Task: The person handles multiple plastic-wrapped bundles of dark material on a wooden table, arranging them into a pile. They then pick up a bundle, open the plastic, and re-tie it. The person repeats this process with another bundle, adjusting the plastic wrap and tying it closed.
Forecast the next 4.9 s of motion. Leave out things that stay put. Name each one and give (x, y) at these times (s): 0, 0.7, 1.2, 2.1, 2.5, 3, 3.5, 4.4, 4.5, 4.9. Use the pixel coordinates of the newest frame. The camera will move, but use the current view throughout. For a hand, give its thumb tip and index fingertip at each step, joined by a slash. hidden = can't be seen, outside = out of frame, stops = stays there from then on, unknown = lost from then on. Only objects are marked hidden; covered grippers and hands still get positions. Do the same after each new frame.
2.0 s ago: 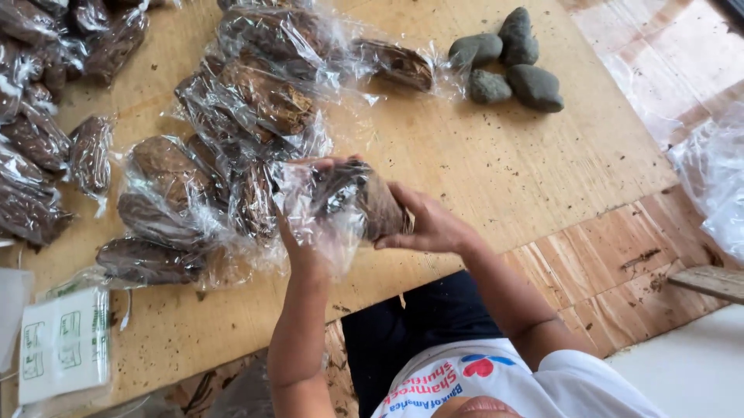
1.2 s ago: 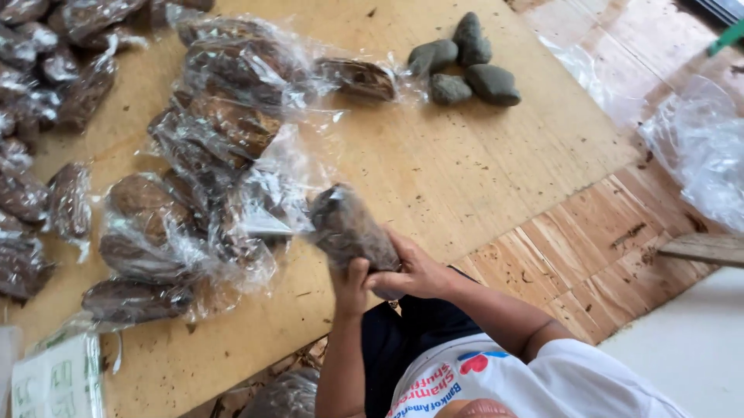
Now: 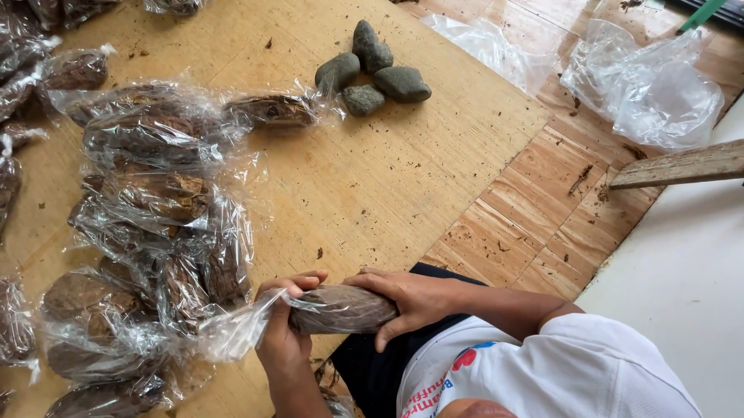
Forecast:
plastic-wrapped bundle of dark brown leaves: (337, 310) (331, 330) (360, 349) (390, 338) (372, 303) (375, 297) (381, 303) (378, 303) (380, 303) (384, 307)
left hand: (283, 293)/(299, 294) (242, 341)/(250, 343) (287, 327)/(297, 324) (259, 347)/(263, 333) (414, 338)/(332, 286) (391, 337)/(344, 304) (392, 341)/(348, 307) (394, 341)/(348, 307) (393, 343)/(349, 306) (395, 352)/(350, 313)
right hand: (380, 348)/(343, 284) (380, 343)/(332, 307) (397, 340)/(324, 301) (354, 332)/(351, 338) (370, 261)/(353, 278) (388, 225)/(364, 235) (371, 265)/(350, 268) (369, 236)/(353, 256) (375, 229)/(359, 251) (414, 183)/(372, 194)

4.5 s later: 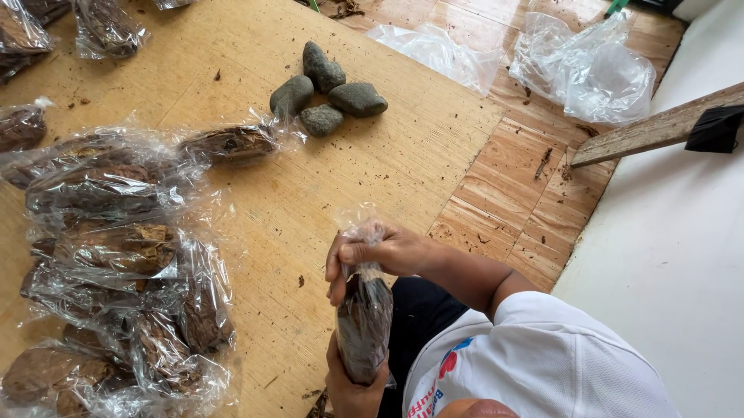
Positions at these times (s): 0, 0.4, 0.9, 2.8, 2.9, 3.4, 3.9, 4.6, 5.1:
plastic-wrapped bundle of dark brown leaves: (364, 324) (368, 327) (369, 323) (391, 374) (389, 374) (380, 361) (376, 355) (420, 301) (423, 297)
left hand: (386, 360)/(336, 329) (389, 368)/(338, 336) (393, 356)/(344, 327) (390, 359)/(402, 358) (387, 357)/(400, 356) (375, 350)/(370, 334) (370, 336)/(388, 335) (451, 315)/(432, 282) (459, 272)/(448, 261)
right hand: (342, 255)/(330, 279) (374, 203)/(334, 220) (344, 264)/(336, 293) (350, 379)/(337, 398) (350, 369)/(330, 394) (344, 352)/(340, 362) (399, 342)/(318, 298) (426, 270)/(397, 286) (433, 226)/(420, 234)

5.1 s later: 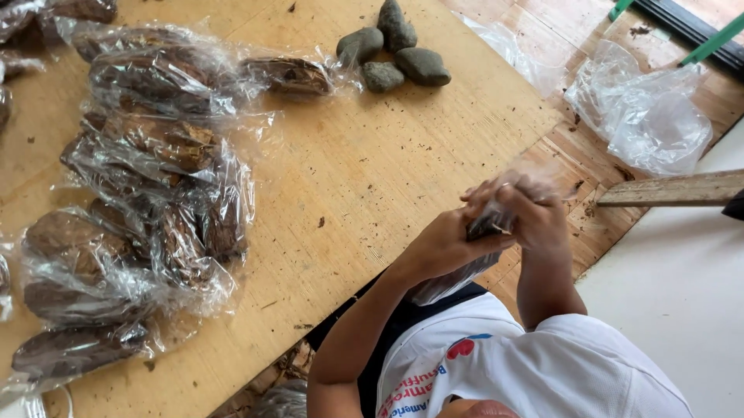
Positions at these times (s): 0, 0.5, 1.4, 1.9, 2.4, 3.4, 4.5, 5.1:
plastic-wrapped bundle of dark brown leaves: (465, 261) (458, 258) (460, 278) (446, 266) (435, 282) (413, 323) (400, 211) (480, 141)
left hand: (513, 243)/(497, 236) (489, 245)/(485, 232) (490, 243)/(498, 265) (477, 236)/(462, 261) (448, 222)/(448, 257) (469, 276)/(446, 300) (419, 243)/(424, 224) (389, 193)/(382, 195)
right hand: (497, 196)/(481, 200) (466, 212)/(453, 216) (488, 173)/(469, 195) (450, 212)/(438, 214) (574, 220)/(544, 207) (487, 239)/(478, 242) (480, 225)/(459, 220) (414, 201)/(403, 204)

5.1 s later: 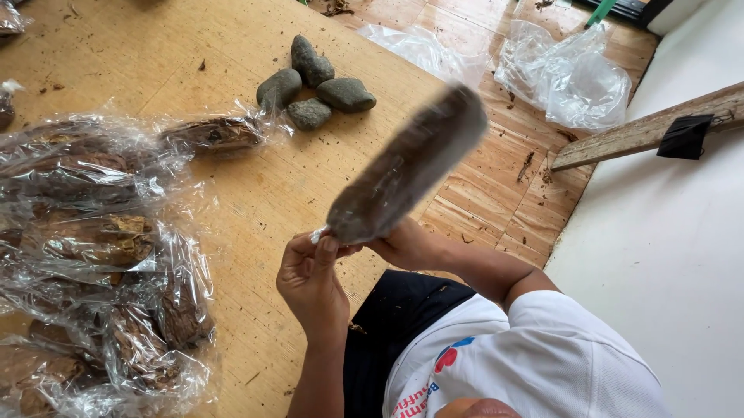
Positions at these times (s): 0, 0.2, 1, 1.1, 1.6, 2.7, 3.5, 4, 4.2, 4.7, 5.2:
plastic-wrapped bundle of dark brown leaves: (405, 166) (391, 166) (410, 309) (416, 314) (410, 315) (388, 306) (378, 303) (379, 309) (384, 319) (380, 317) (367, 307)
left hand: (330, 239)/(324, 243) (322, 243)/(317, 255) (358, 282)/(354, 283) (364, 284)/(357, 287) (379, 290)/(374, 292) (371, 295)/(371, 293) (341, 276)/(337, 271) (352, 282)/(348, 281) (347, 281)/(342, 279) (350, 281)/(348, 278) (342, 245)/(332, 234)
right hand: (359, 239)/(349, 244) (350, 255)/(344, 246) (365, 289)/(362, 274) (369, 288)/(361, 275) (381, 296)/(369, 289) (380, 294)/(377, 284) (356, 275)/(339, 260) (368, 282)/(359, 277) (373, 295)/(356, 276) (360, 272)/(355, 269) (351, 232)/(348, 230)

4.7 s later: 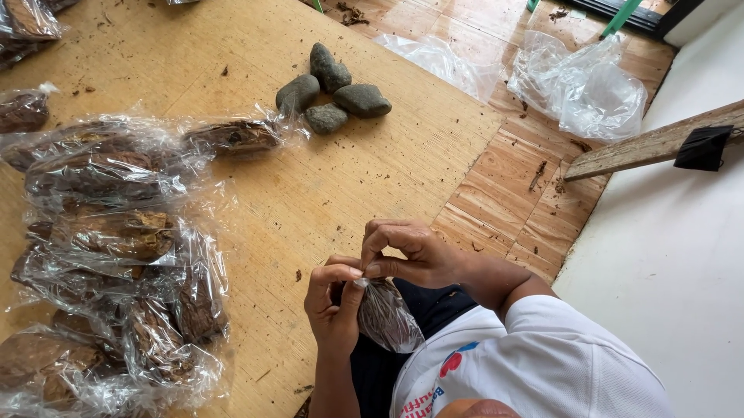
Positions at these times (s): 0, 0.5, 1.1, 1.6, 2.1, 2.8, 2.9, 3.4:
plastic-wrapped bundle of dark brown leaves: (387, 315) (374, 306) (367, 304) (359, 279) (368, 276) (379, 286) (375, 284) (329, 290)
left hand: (358, 279)/(356, 276) (352, 245)/(342, 233) (346, 238)/(345, 230) (321, 235)/(312, 230) (307, 230)/(312, 229) (331, 248)/(325, 246) (327, 245)/(322, 244) (240, 261)/(251, 268)
right hand: (369, 269)/(364, 267) (360, 232)/(358, 231) (353, 217)/(355, 217) (345, 279)/(332, 224) (351, 255)/(337, 226) (360, 252)/(348, 224) (362, 252)/(354, 223) (384, 316)/(338, 243)

